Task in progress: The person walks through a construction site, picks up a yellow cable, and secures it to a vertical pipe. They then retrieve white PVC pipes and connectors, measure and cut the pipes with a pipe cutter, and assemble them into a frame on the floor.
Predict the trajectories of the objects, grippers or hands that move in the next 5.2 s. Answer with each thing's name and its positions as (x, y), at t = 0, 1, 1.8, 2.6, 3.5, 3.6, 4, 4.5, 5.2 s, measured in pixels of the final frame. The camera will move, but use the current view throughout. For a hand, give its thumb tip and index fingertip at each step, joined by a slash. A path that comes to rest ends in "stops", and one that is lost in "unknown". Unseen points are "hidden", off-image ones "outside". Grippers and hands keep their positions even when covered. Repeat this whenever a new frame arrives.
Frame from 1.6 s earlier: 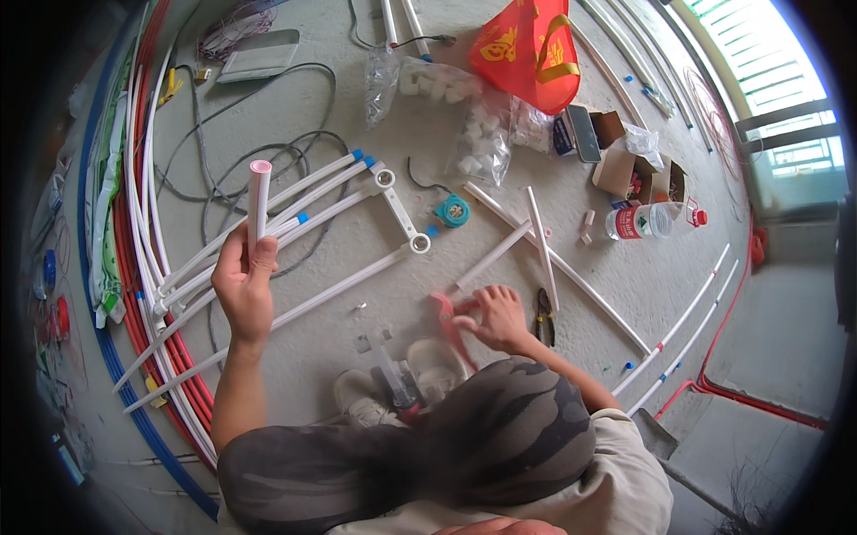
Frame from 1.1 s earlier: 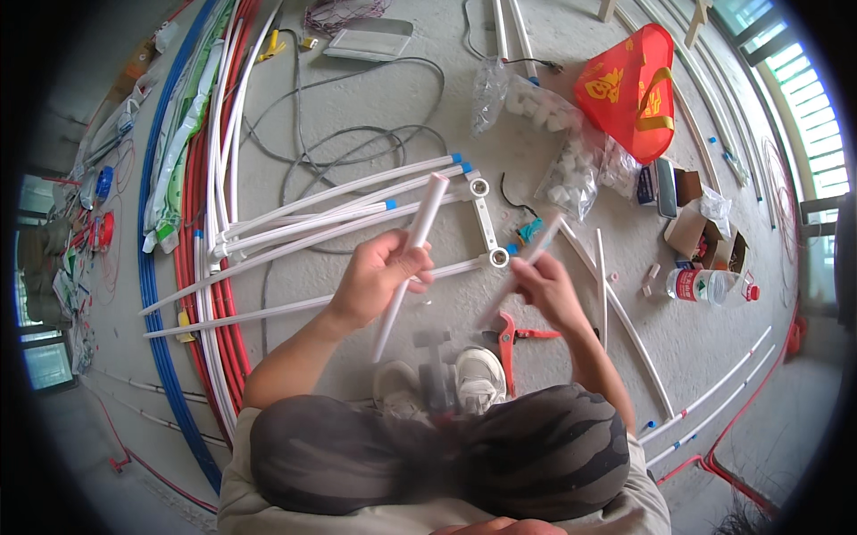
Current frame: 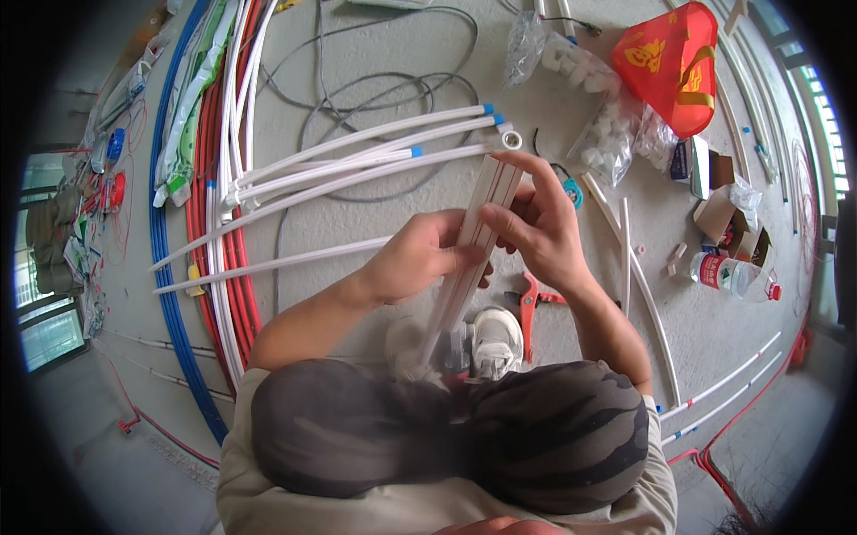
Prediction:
short white pipe with red stripe: (457, 261) (405, 219) (418, 223) (429, 220) (491, 237) (496, 239) (496, 235) (496, 231) (489, 254)
short white pipe with red stripe: (474, 261) (399, 211) (390, 233) (396, 230) (467, 232) (472, 235) (468, 230) (465, 225) (488, 262)
red pipe cutter: (530, 305) (530, 305) (530, 305) (534, 294) (533, 268) (534, 272) (529, 266) (524, 266) (542, 280)
small white pipe offcut: hidden hidden hidden hidden (564, 238) (565, 242) (560, 236) (558, 233) (591, 256)
left hand: (482, 253)/(494, 235) (439, 245)/(454, 210) (427, 234)/(411, 225) (428, 227)/(417, 221) (488, 239)/(489, 234) (493, 243)/(492, 237) (498, 243)/(495, 232) (499, 239)/(497, 228) (501, 264)/(516, 248)
right hand: (484, 215)/(493, 157) (473, 248)/(478, 233) (531, 347)/(564, 291) (538, 322)/(545, 291) (507, 295)/(524, 261) (508, 295)/(524, 267) (510, 290)/(519, 274) (511, 290)/(518, 276) (526, 295)/(534, 308)

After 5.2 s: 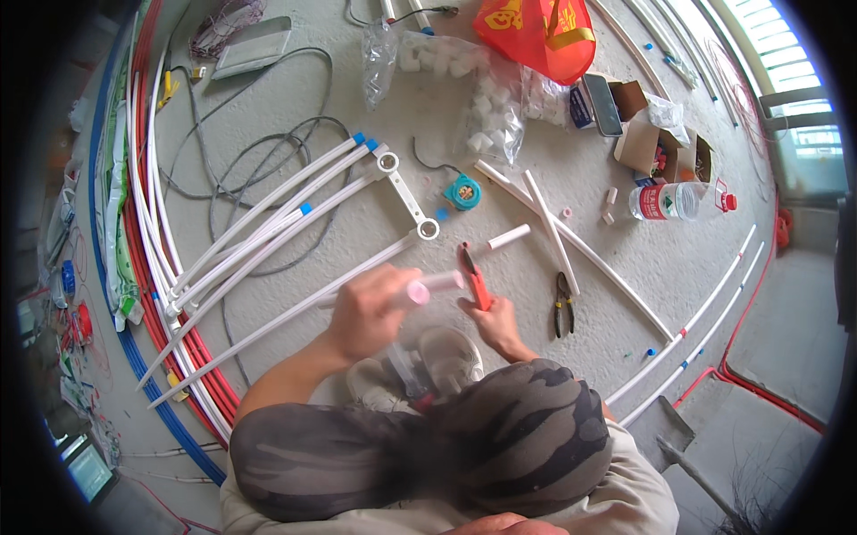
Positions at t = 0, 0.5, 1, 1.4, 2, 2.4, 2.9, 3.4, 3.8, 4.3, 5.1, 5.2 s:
short white pipe with red stripe: (391, 290) (392, 270) (419, 262) (409, 256) (373, 283) (355, 335) (325, 323) (321, 327) (324, 311) (292, 296) (292, 305) (303, 291)
short white pipe with red stripe: (391, 300) (389, 277) (297, 317) (334, 320) (356, 328) (355, 331) (322, 306) (322, 309) (323, 306) (316, 305) (314, 315) (314, 315)
red pipe cutter: (475, 282) (494, 291) (501, 291) stops
clear plastic bag of white fittings: (491, 124) (491, 124) (491, 124) (491, 124) (491, 124) (491, 124) (491, 107) (501, 111) (498, 115) (485, 115) (494, 123) (494, 123)
left hand: (407, 295)/(415, 276) (379, 231)/(394, 242) (297, 287)/(303, 288) (347, 322)/(343, 308) (350, 324)/(331, 318) (343, 357)/(333, 348) (314, 344)/(305, 340) (316, 347)/(307, 344) (317, 339)/(310, 333) (300, 319)/(299, 312) (303, 288)/(311, 294) (305, 294)/(317, 302)
right hand: (462, 303)/(475, 312) (483, 310)/(494, 266) (438, 289)/(443, 298) (435, 282)/(450, 269) (420, 262)/(417, 248) (508, 140)/(520, 126) (496, 144)/(496, 115) (524, 136)/(523, 132) (491, 163)/(492, 145) (495, 157)/(490, 139) (355, 289)/(345, 280) (363, 275)/(358, 275)

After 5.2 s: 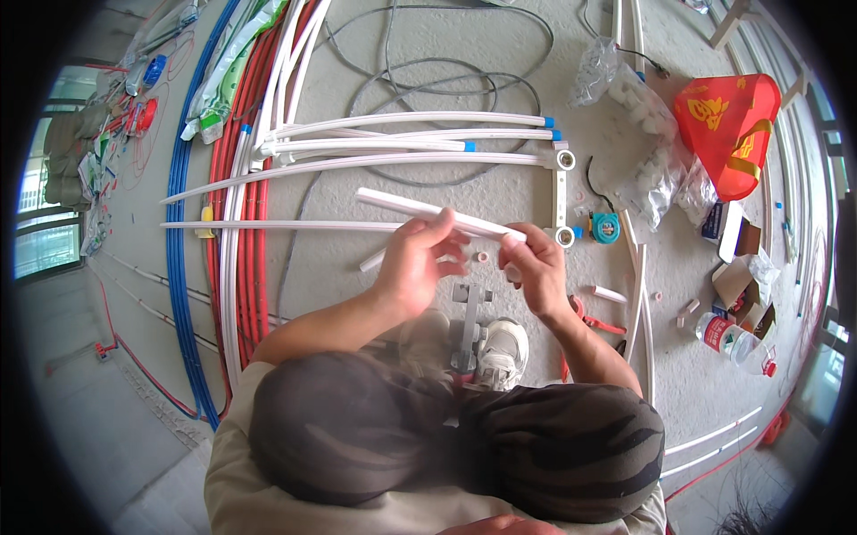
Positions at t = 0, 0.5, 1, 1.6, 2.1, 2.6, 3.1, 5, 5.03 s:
short white pipe with red stripe: (441, 217) (414, 274) (394, 289) (383, 284) (395, 290) (393, 292) stops
white pipe elbow fitting: (513, 272) (528, 298) (506, 304) (550, 316) (517, 311) (504, 311) (503, 313) (496, 320) (496, 320)
left hand: (449, 221)/(451, 235) (448, 284)/(440, 270) (427, 297)/(419, 291) (410, 295)/(405, 286) (429, 303)/(418, 295) (429, 306)/(421, 297) (434, 305)/(420, 302) (437, 316)/(426, 311) (437, 316)/(426, 311)
right hand: (506, 239)/(496, 235) (543, 269)/(513, 278) (508, 305)/(499, 299) (579, 319)/(515, 303) (514, 322)/(510, 312) (501, 316)/(499, 323) (496, 321)/(500, 317) (489, 328)/(496, 325) (490, 329)/(496, 325)

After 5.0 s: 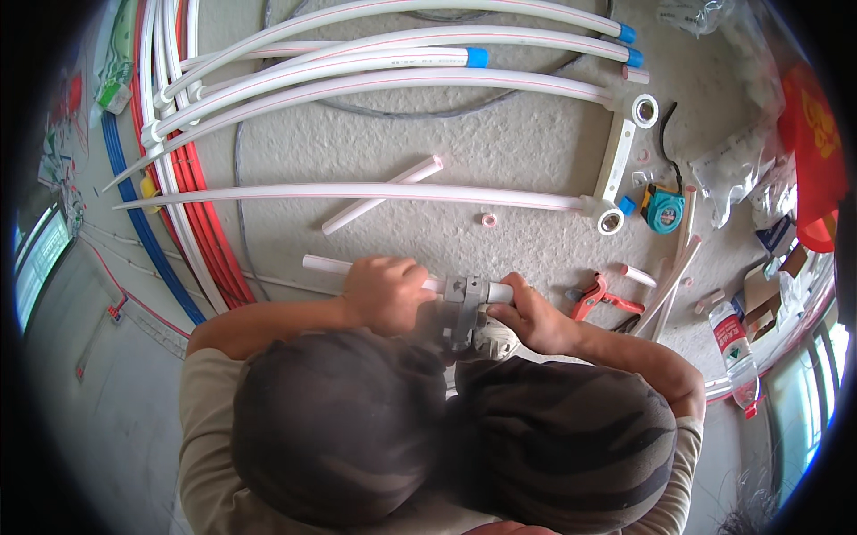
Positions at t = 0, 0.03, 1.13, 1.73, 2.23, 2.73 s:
white pipe elbow fitting: (501, 293) (501, 293) (509, 290) (506, 289) (513, 277) (510, 277)
left hand: (428, 295)/(414, 288) (427, 295)/(414, 288) (438, 295)/(422, 287) (439, 293)/(423, 284) (444, 288)/(424, 278) (440, 287)/(423, 272)
right hand: (491, 308)/(500, 295) (491, 309)/(500, 295) (495, 311)/(503, 298) (493, 310)/(505, 295) (497, 300)/(503, 282) (505, 282)/(501, 284)

